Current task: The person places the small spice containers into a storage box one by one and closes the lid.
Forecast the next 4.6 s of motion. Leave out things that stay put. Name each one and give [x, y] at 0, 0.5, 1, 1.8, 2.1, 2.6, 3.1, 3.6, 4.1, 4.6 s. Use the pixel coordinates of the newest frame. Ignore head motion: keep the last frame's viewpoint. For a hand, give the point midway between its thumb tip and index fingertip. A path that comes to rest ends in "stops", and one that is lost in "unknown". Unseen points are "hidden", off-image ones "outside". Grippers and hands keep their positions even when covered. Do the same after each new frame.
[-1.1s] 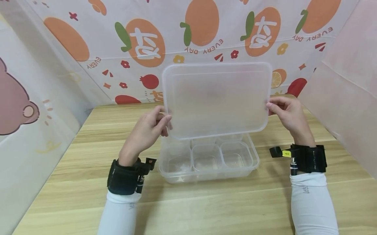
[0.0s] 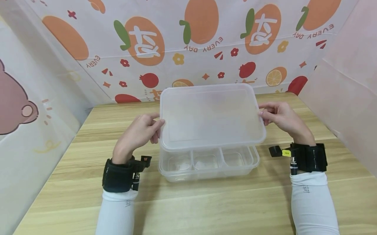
translucent plastic lid: [211, 116] [212, 124] [210, 131] [207, 136] [207, 138] [207, 142] [208, 135] [208, 129] stops
clear plastic storage box: [209, 155] [209, 155] [209, 155] [209, 155] [209, 155] [209, 155] [208, 146] [208, 139] stops
left hand: [156, 123] [155, 130] [156, 136] [154, 144] [154, 145] [153, 148] [155, 137] [154, 128] [155, 131] [155, 132]
right hand: [249, 111] [248, 117] [244, 125] [239, 131] [238, 133] [240, 137] [238, 129] [239, 123] [239, 125] [239, 126]

